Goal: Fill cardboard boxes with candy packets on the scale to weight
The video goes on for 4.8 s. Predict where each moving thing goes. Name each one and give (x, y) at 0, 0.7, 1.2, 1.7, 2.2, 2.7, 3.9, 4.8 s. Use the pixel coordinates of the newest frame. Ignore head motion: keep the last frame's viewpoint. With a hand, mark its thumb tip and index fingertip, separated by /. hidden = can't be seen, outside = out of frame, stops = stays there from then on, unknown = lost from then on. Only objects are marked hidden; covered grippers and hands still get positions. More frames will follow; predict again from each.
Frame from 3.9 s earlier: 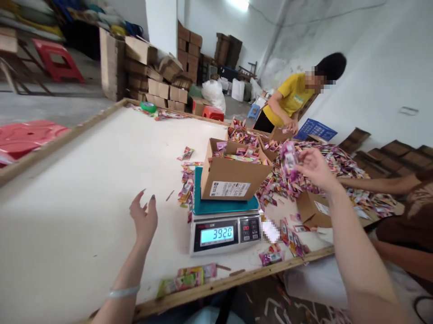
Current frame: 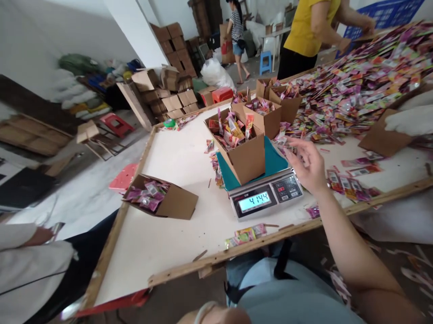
cardboard box of candy packets: (237, 144) (237, 144) (237, 144) (237, 144) (237, 144) (237, 144) (175, 207) (166, 212)
cardboard box of candy packets: (392, 131) (392, 131) (392, 131) (392, 131) (392, 131) (392, 131) (392, 131) (398, 139)
bunch of pink candy packets: hidden hidden hidden (221, 117) (229, 91) hidden hidden hidden
right hand: (287, 153)/(289, 147) (263, 106)/(269, 96) (223, 125)/(229, 119) (221, 131)/(223, 126) (222, 96)/(229, 82) (245, 96)/(266, 90) (171, 196)/(171, 191) (403, 173)/(406, 182)

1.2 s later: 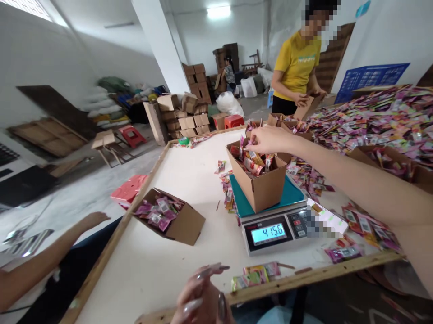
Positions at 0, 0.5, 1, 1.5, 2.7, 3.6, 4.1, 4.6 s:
cardboard box of candy packets: (258, 173) (258, 173) (258, 173) (258, 173) (187, 227) (175, 231) stops
cardboard box of candy packets: (389, 167) (389, 167) (389, 167) (389, 167) (389, 167) (419, 185) (343, 157) (274, 170)
bunch of pink candy packets: hidden (245, 142) (257, 123) hidden hidden hidden hidden hidden
left hand: (216, 298)/(190, 312) (216, 284)/(193, 290) (215, 266)/(195, 271) (223, 263)/(202, 271) unknown
right hand: (247, 151)/(253, 146) (242, 155)/(244, 151) (250, 126)/(259, 116) (270, 128)/(289, 125) (188, 214)/(191, 210) outside (397, 184)/(404, 188) (309, 181)/(320, 153)

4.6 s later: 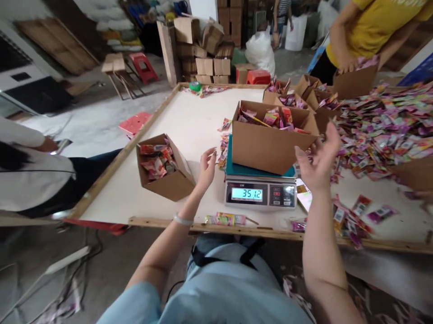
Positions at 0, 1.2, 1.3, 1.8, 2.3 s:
left hand: (215, 152)/(216, 148) (207, 165)/(202, 156) (207, 165)/(202, 156) (210, 165)/(205, 156) (211, 165)/(205, 155)
right hand: (301, 153)/(331, 127) (333, 95)/(336, 94) (331, 109)/(335, 111) (311, 168)/(317, 166) unknown

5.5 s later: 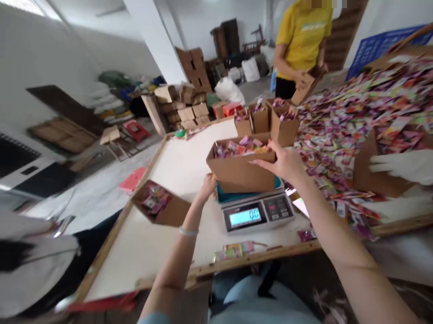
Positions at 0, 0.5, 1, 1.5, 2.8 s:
bunch of assorted candy packets: hidden hidden hidden (246, 140) (297, 92)
right hand: (255, 159)/(268, 148) (304, 181)/(318, 172) (320, 177)/(321, 169) (244, 148)/(246, 133) (297, 81)/(305, 75)

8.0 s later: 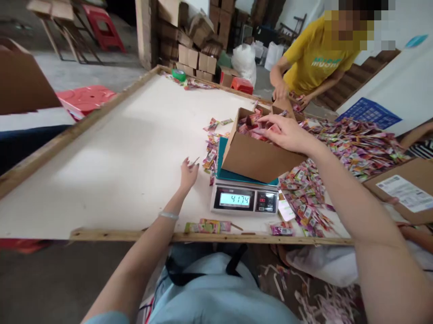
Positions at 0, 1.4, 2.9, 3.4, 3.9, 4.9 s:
cardboard box of candy packets: (262, 147) (262, 147) (262, 147) (219, 141) (151, 154) (152, 127)
bunch of pink candy packets: hidden (355, 120) (337, 110) hidden hidden hidden
left hand: (197, 165)/(189, 157) (197, 165)/(190, 158) (198, 165)/(190, 157) (192, 161)/(203, 154) (124, 160)/(118, 150) (143, 165)/(106, 144)
right hand: (255, 138)/(254, 126) (381, 107)/(383, 111) (346, 105)/(346, 100) (231, 126)/(226, 137) (165, 154)/(172, 146) (269, 212)/(272, 227)

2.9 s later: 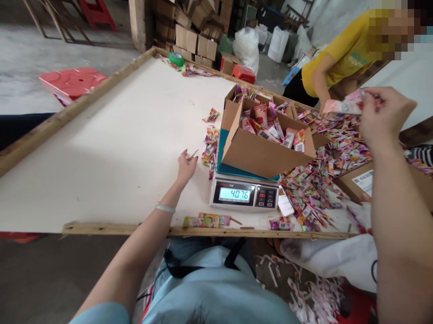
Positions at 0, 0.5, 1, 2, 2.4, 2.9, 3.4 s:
cardboard box of candy packets: (267, 138) (220, 133) (145, 146) (146, 115) (146, 115) hidden hidden
purple candy packets: hidden hidden hidden (261, 209) (303, 197) (298, 108) (278, 126)
left hand: (196, 158)/(188, 150) (190, 153)/(202, 147) (115, 151)/(109, 139) (137, 158)/(92, 133) (175, 143)/(151, 117) (225, 110)/(217, 80) unknown
right hand: (356, 99)/(357, 93) (233, 117)/(226, 130) (161, 146)/(168, 138) (269, 209)/(272, 225) (310, 189)/(306, 199) (319, 99)/(314, 117) (313, 162)/(307, 169)

